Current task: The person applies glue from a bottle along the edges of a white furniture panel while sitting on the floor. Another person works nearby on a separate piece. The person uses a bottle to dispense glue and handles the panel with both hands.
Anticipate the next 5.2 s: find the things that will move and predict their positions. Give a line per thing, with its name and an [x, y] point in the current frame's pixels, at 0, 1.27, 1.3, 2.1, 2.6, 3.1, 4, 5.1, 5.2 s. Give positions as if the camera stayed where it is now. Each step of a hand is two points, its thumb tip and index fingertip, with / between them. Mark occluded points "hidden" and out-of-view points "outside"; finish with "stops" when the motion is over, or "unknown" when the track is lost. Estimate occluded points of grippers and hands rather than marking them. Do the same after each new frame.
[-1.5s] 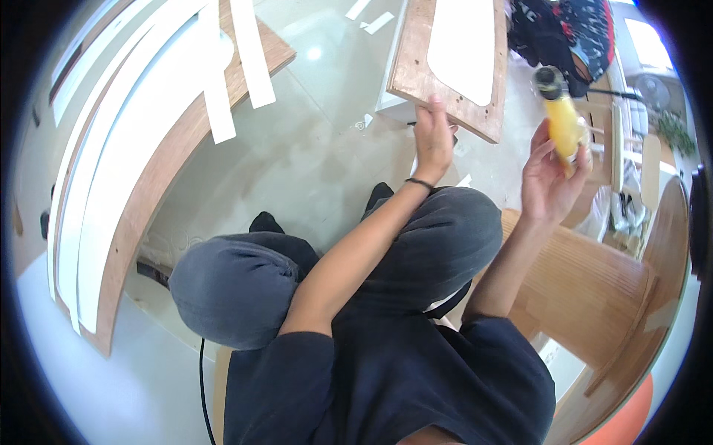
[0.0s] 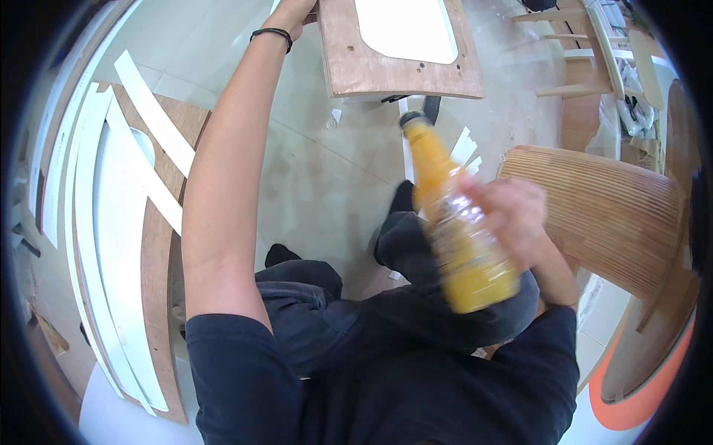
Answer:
yellow glue bottle with black cap: [459, 228] [508, 196] [503, 198] [478, 172] [479, 157] [438, 172] [491, 159] [478, 166] [460, 166]
wood-framed white furniture panel: [401, 33] [400, 40] [399, 37] [388, 43] [386, 43] [387, 43] [392, 46] [405, 42] [404, 42]
right hand: [460, 197]/[486, 203] [535, 209]/[507, 203] [530, 215]/[500, 207] [464, 188]/[480, 170] [465, 174]/[485, 166] [440, 193]/[464, 172] [481, 172]/[498, 145] [465, 171]/[481, 146] [451, 177]/[467, 148]

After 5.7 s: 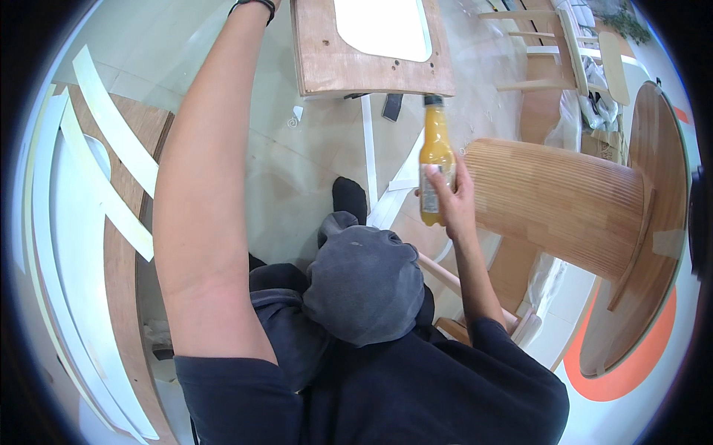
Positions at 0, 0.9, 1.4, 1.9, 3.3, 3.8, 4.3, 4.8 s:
yellow glue bottle with black cap: [437, 162] [409, 189] [394, 184] [409, 175] [412, 174] [400, 174] [435, 168] [378, 180]
wood-framed white furniture panel: [377, 33] [374, 30] [373, 43] [375, 46] [374, 38] [374, 41] [379, 51] [382, 54]
right hand: [424, 169]/[432, 149] [404, 213]/[409, 173] [388, 206]/[394, 172] [399, 189]/[405, 165] [402, 192]/[413, 161] [390, 193]/[401, 158] [425, 183]/[432, 157] [375, 195]/[381, 163]

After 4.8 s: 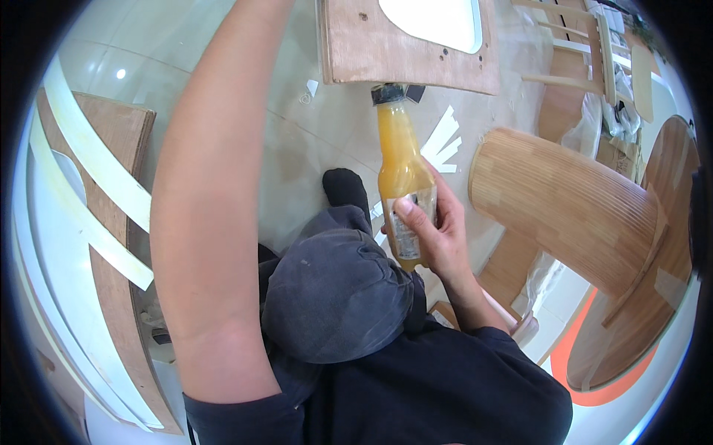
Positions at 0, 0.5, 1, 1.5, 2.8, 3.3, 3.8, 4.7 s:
yellow glue bottle with black cap: [404, 181] [392, 186] [376, 190] [360, 195] [415, 177] [349, 185] [420, 185] [400, 177]
wood-framed white furniture panel: [418, 31] [424, 3] outside [420, 14] hidden hidden [388, 50] [399, 22]
right hand: [401, 202]/[407, 160] [385, 215]/[393, 166] [365, 223]/[374, 169] [358, 222]/[360, 168] [405, 190]/[403, 153] [352, 208]/[351, 159] [416, 208]/[419, 163] [395, 208]/[402, 160]

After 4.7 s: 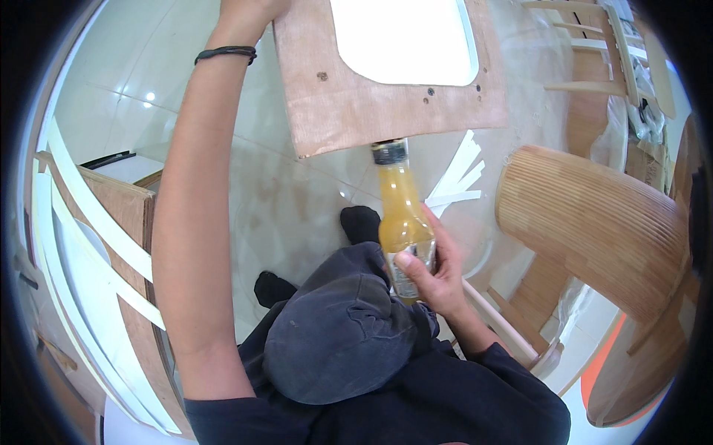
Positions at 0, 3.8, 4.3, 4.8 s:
yellow glue bottle with black cap: [404, 225] [380, 240] [358, 243] [349, 243]
wood-framed white furniture panel: [396, 53] [411, 74] [416, 74] [422, 73]
right hand: [396, 258]/[408, 204] [369, 266]/[377, 208] [351, 266]/[357, 203] [347, 271]/[353, 203]

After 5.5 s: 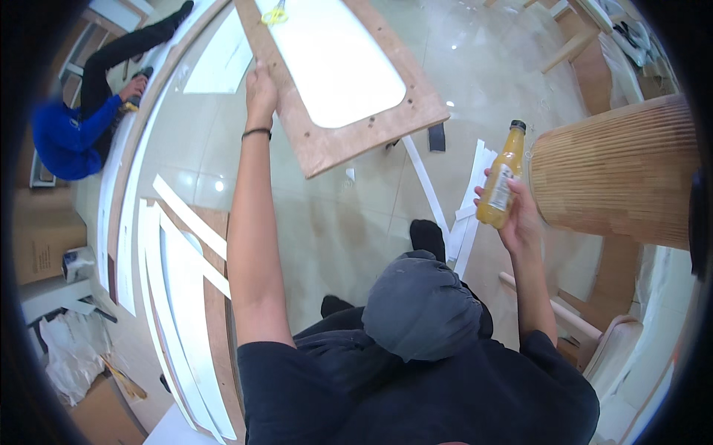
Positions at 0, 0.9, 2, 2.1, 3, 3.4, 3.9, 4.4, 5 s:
yellow glue bottle with black cap: [502, 178] [495, 122] [495, 122] [495, 122] [495, 122] [495, 122] [495, 122] [511, 71] [511, 12]
wood-framed white furniture panel: [332, 61] [335, 30] [332, 30] [333, 28] [335, 41] [372, 12] [372, 12] [351, 24] [332, 24]
left hand: [259, 61]/[265, 71] [253, 92]/[261, 102] [254, 23]/[249, 50] [256, 20]/[250, 48] [220, 18]/[213, 25] outside [429, 16]/outside outside outside/[382, 4]
right hand: [508, 180]/[498, 165] [475, 145]/[486, 147] [375, 34]/[371, 40] [374, 37]/[371, 42] [243, 134]/[239, 105] [332, 187]/[328, 189] [493, 106]/[503, 132] [490, 72]/[502, 61] outside

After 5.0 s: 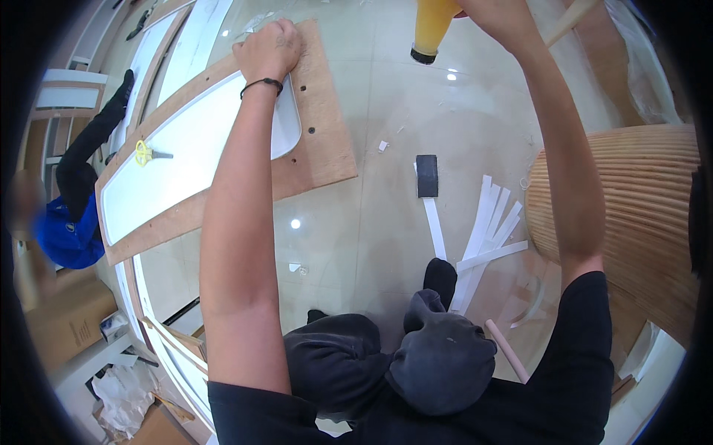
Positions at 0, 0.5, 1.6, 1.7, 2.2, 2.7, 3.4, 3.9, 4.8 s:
yellow glue bottle with black cap: [433, 19] [403, 17] [430, 64] [442, 80] [424, 50] [449, 81] [378, 47] hidden hidden
wood-framed white furniture panel: [198, 145] [196, 151] [216, 137] [216, 137] [208, 138] [237, 137] [216, 141] [181, 150] [186, 151]
left hand: [283, 24]/[282, 40] [282, 25]/[281, 40] [299, 9]/[299, 12] [295, 1]/outside [299, 33]/[285, 32] [325, 119]/[320, 101] [304, 25]/[282, 35] [272, 29]/[263, 34] [279, 30]/[270, 33]
right hand: outside outside [440, 54]/[416, 57] [449, 73]/[422, 73] [441, 43]/[418, 44] [454, 72]/[434, 71] [424, 21]/[406, 25] outside outside

